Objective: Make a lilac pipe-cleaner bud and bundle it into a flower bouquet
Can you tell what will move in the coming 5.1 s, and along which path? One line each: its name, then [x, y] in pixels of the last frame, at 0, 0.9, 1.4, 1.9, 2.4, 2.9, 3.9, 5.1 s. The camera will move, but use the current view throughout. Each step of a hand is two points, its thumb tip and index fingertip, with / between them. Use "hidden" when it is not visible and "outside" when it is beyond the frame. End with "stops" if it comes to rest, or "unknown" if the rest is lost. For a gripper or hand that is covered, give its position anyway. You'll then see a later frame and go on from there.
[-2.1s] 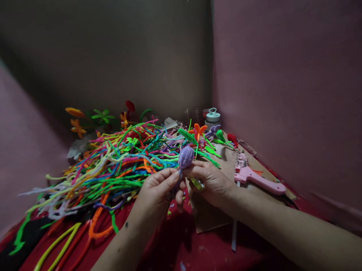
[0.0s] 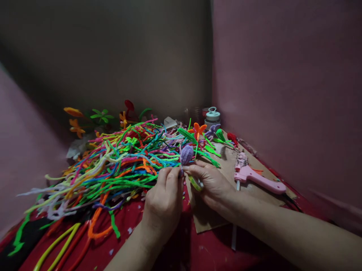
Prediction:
left hand: [180, 181]/[183, 169] [181, 179]/[183, 184] [180, 180]/[182, 176] [181, 176]/[182, 180] [182, 176]/[185, 183] [181, 176]/[181, 184] [183, 177]/[183, 183] [186, 178]/[186, 182]
right hand: [183, 171]/[185, 166] [183, 177]/[179, 172] [184, 172]/[183, 166] [182, 174]/[181, 170] [183, 176]/[184, 170] [178, 182]/[178, 166] [182, 174]/[180, 169] [182, 175]/[182, 170]

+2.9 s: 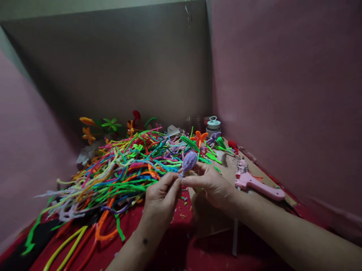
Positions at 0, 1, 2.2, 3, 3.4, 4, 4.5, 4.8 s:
left hand: [185, 180]/[184, 188] [186, 181]/[186, 187] [189, 182]/[188, 186] [183, 182]/[184, 189] [186, 185]/[189, 184] [186, 182]/[189, 192] [181, 179]/[185, 189] [182, 180]/[183, 190]
right hand: [182, 184]/[182, 171] [185, 178]/[184, 174] [185, 180]/[185, 175] [185, 182]/[183, 179] [185, 177]/[186, 173] [185, 182]/[184, 174] [181, 182]/[179, 174] [184, 179]/[181, 175]

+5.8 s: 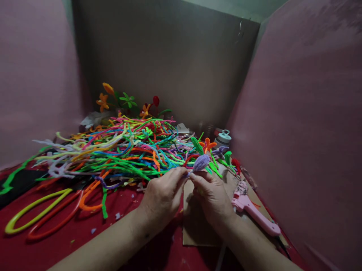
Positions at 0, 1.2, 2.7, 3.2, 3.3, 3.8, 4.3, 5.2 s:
left hand: [185, 181]/[191, 176] [191, 181]/[190, 183] [191, 177]/[188, 186] [191, 180]/[193, 188] [191, 176]/[192, 187] [189, 176]/[188, 186] [190, 175]/[188, 185] [186, 179]/[183, 191]

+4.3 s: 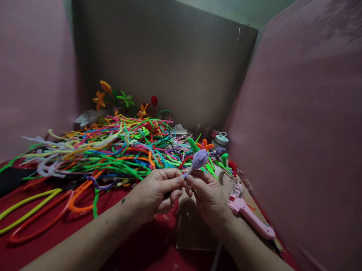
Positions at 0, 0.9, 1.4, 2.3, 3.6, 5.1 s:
left hand: [186, 177]/[184, 187] [182, 181]/[178, 193] [185, 179]/[184, 190] [190, 180]/[187, 183] [188, 183]/[187, 193] [184, 187]/[186, 191]
right hand: [188, 178]/[184, 176] [187, 178]/[187, 175] [191, 180]/[189, 176] [190, 179]/[192, 177] [190, 180]/[188, 174] [189, 177]/[187, 175]

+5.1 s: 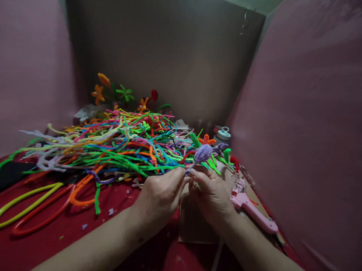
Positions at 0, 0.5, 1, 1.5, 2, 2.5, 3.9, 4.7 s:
small yellow snips: hidden hidden hidden hidden [194, 185] [198, 185] [200, 190] [197, 189]
left hand: [186, 181]/[188, 186] [191, 172]/[185, 184] [193, 180]/[189, 186] [187, 174]/[187, 183] [187, 172]/[186, 180] [186, 181]/[188, 172] [185, 175]/[186, 182] [180, 182]/[185, 185]

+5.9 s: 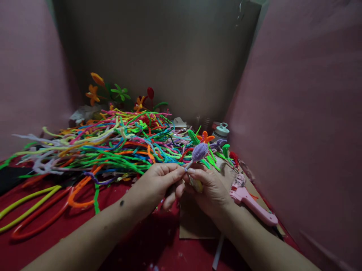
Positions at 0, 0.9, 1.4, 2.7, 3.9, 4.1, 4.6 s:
left hand: [187, 169]/[187, 184] [186, 172]/[181, 182] [188, 178]/[187, 180] [179, 180]/[182, 183] [187, 175]/[186, 182] stops

